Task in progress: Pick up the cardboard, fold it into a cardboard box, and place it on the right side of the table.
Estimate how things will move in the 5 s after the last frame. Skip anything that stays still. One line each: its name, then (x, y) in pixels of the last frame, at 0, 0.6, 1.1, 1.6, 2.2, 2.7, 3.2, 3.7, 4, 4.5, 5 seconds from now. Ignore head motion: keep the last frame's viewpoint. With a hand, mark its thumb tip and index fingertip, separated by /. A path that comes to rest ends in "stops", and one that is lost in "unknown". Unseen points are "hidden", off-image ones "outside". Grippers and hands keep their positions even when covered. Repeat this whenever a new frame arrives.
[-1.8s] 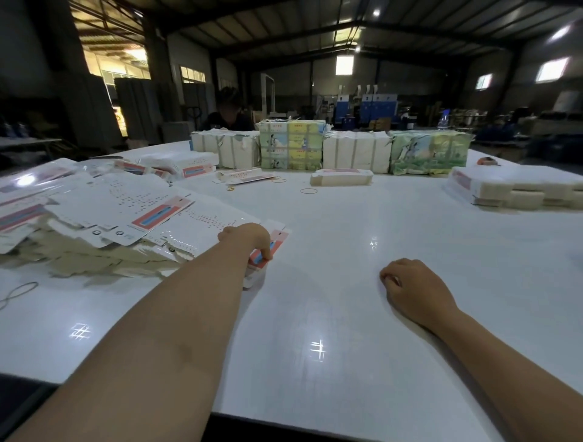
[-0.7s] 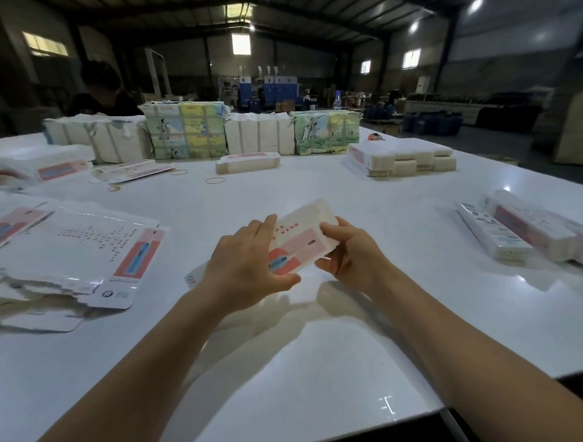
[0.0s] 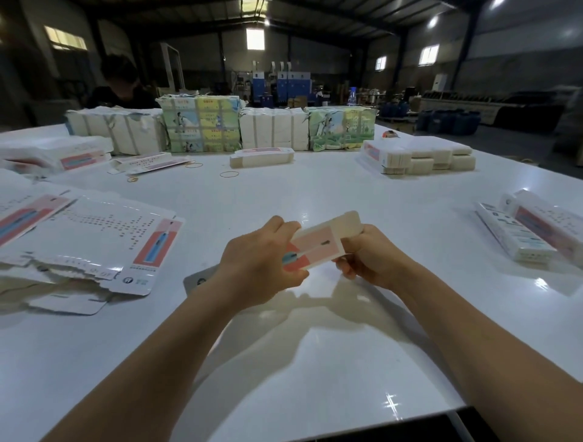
white and pink cardboard box: (281, 256) (282, 245) (284, 245) (286, 249) (261, 262) (256, 265) (261, 267) (263, 268) (250, 267) (244, 276) (564, 138)
left hand: (308, 266)/(301, 217) (304, 248)/(291, 218) (306, 252)/(293, 220) (308, 252)/(297, 221) (313, 254)/(295, 212) (302, 271)/(287, 227) (315, 251)/(291, 212) (316, 247)/(290, 211) (310, 252)/(286, 208) (293, 289)/(283, 251) (297, 276)/(297, 272)
right hand: (333, 251)/(314, 245) (325, 228)/(317, 211) (323, 241)/(325, 198) (332, 221)/(326, 215) (318, 228)/(305, 227) (320, 236)/(309, 233) (323, 227)/(313, 228) (324, 226)/(309, 237) (318, 231)/(298, 236) (290, 287)/(279, 228) (552, 167)/(561, 151)

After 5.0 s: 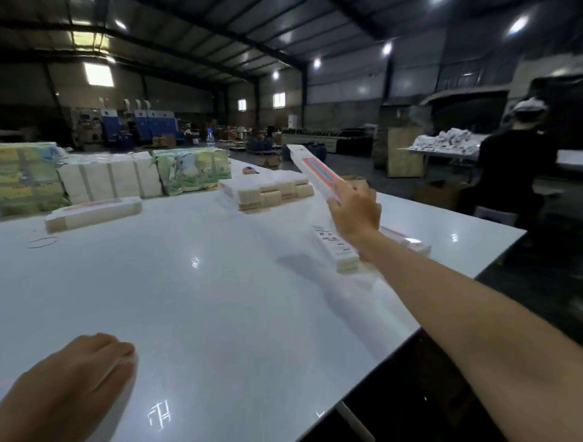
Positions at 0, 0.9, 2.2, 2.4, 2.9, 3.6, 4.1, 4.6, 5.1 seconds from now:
white and pink cardboard box: (322, 178) (321, 245) stops
white and pink cardboard box: outside outside outside outside (92, 338) (65, 340) (58, 359) (41, 337) (57, 349)
left hand: (122, 360)/(128, 352) (118, 351)/(126, 357) outside (46, 300)/(41, 293) (112, 338)/(104, 297) (139, 347)/(106, 277) (120, 366)/(85, 316) (110, 325)/(69, 305) (129, 342)/(107, 311)
right hand: (335, 195)/(339, 182) (138, 318)/(136, 318) (133, 328)/(126, 334) (151, 286)/(141, 306) (168, 275)/(149, 296) (145, 296)/(120, 286) (164, 315)/(140, 313) (141, 294)/(141, 271) (139, 305)/(129, 280)

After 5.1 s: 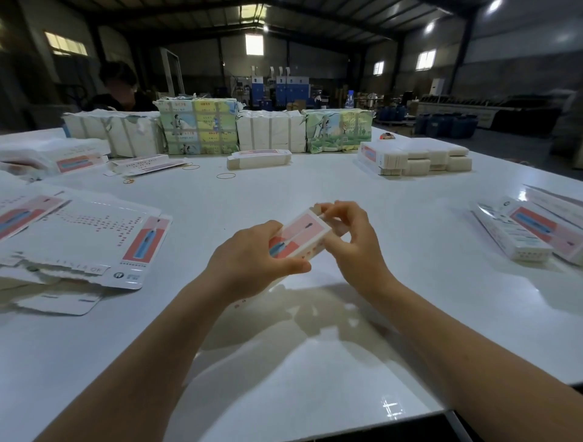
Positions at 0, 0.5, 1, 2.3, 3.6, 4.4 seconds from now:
white and pink cardboard box: (278, 246) (281, 243) (256, 267) (252, 263) (255, 254) outside
left hand: (310, 261)/(290, 233) (306, 247)/(284, 222) (308, 262)/(285, 232) (291, 277)/(274, 232) (284, 275)/(278, 234) (286, 280)/(304, 269)
right hand: (324, 233)/(318, 209) (324, 219)/(338, 183) (316, 234)/(306, 230) (325, 233)/(308, 229) (292, 269)/(280, 218) outside

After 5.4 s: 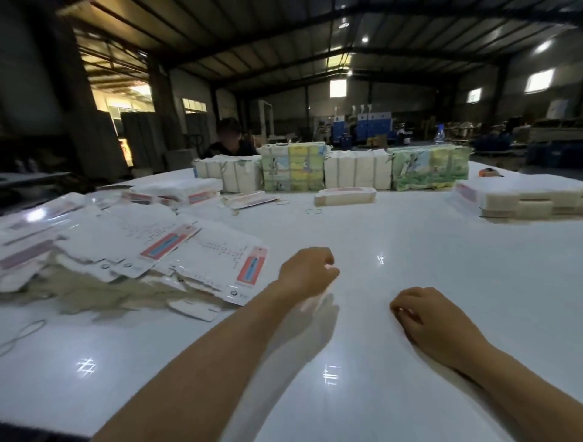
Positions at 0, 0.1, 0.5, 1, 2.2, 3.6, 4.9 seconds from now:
white and pink cardboard box: (217, 259) (217, 259) (214, 261) (320, 272) (371, 295) (373, 284) (357, 297)
left hand: (334, 266)/(332, 261) (285, 252)/(267, 242) (245, 274)/(218, 263) (325, 257)/(324, 243) (396, 329)/(383, 261) (396, 294)/(380, 259) (413, 306)/(389, 261)
right hand: (399, 304)/(387, 304) (399, 305)/(388, 305) (399, 310)/(390, 314) (399, 301)/(387, 301) (418, 294)/(405, 280) (421, 280)/(413, 261) (425, 275)/(412, 267)

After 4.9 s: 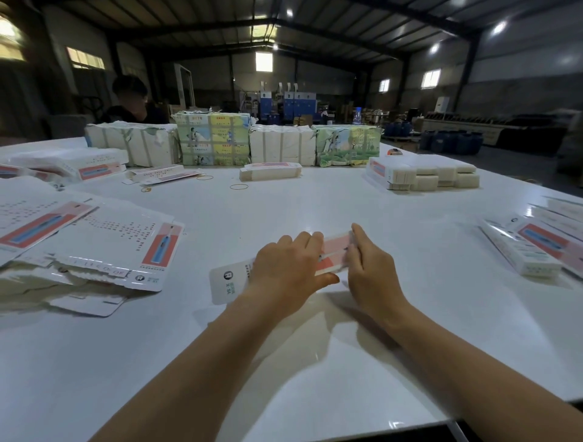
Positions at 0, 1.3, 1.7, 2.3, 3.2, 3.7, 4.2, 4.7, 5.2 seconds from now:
white and pink cardboard box: (287, 266) (286, 263) (285, 268) (282, 269) outside outside stops
white and pink cardboard box: (111, 242) (111, 242) (111, 242) (111, 242) (111, 242) (111, 242) (111, 242) (129, 240) (264, 233)
left hand: (339, 269)/(317, 229) (326, 276)/(305, 236) (329, 285)/(309, 242) (326, 276)/(310, 234) (336, 285)/(339, 273) (339, 277)/(337, 282) (271, 239)/(264, 232) (175, 252)/(118, 233) (283, 228)/(267, 218)
right hand: (349, 240)/(338, 233) (359, 242)/(343, 247) (357, 237)/(352, 253) (324, 274)/(327, 217) outside (400, 214)/(392, 209) (335, 268)/(328, 272) (335, 270)/(327, 274) (336, 255)/(336, 268)

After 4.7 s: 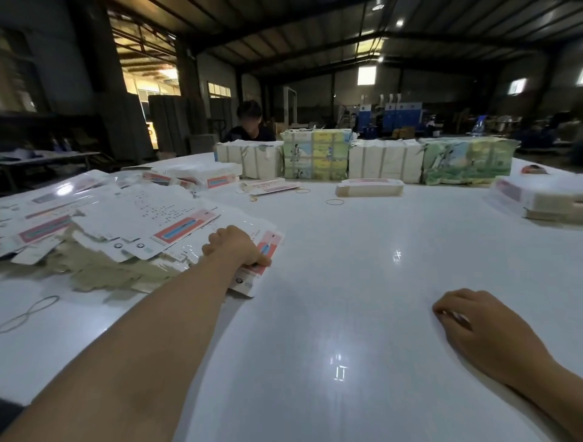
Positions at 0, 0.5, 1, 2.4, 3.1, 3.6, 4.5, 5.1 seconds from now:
white and pink cardboard box: (237, 246) (364, 260) (427, 299) (429, 280) (442, 303) (418, 300) (401, 302) (402, 306)
left hand: (271, 261)/(229, 237) (382, 256)/(364, 241) (461, 345)/(428, 257) (441, 299)/(414, 270) (458, 326)/(425, 290) (461, 308)/(423, 270) (453, 319)/(419, 268) (432, 334)/(410, 276)
right hand: (443, 313)/(432, 315) (446, 296)/(443, 311) (474, 282)/(459, 289) (510, 271)/(508, 266) (470, 297)/(493, 253) (482, 277)/(520, 241) (479, 279)/(461, 266) (479, 303)/(473, 285)

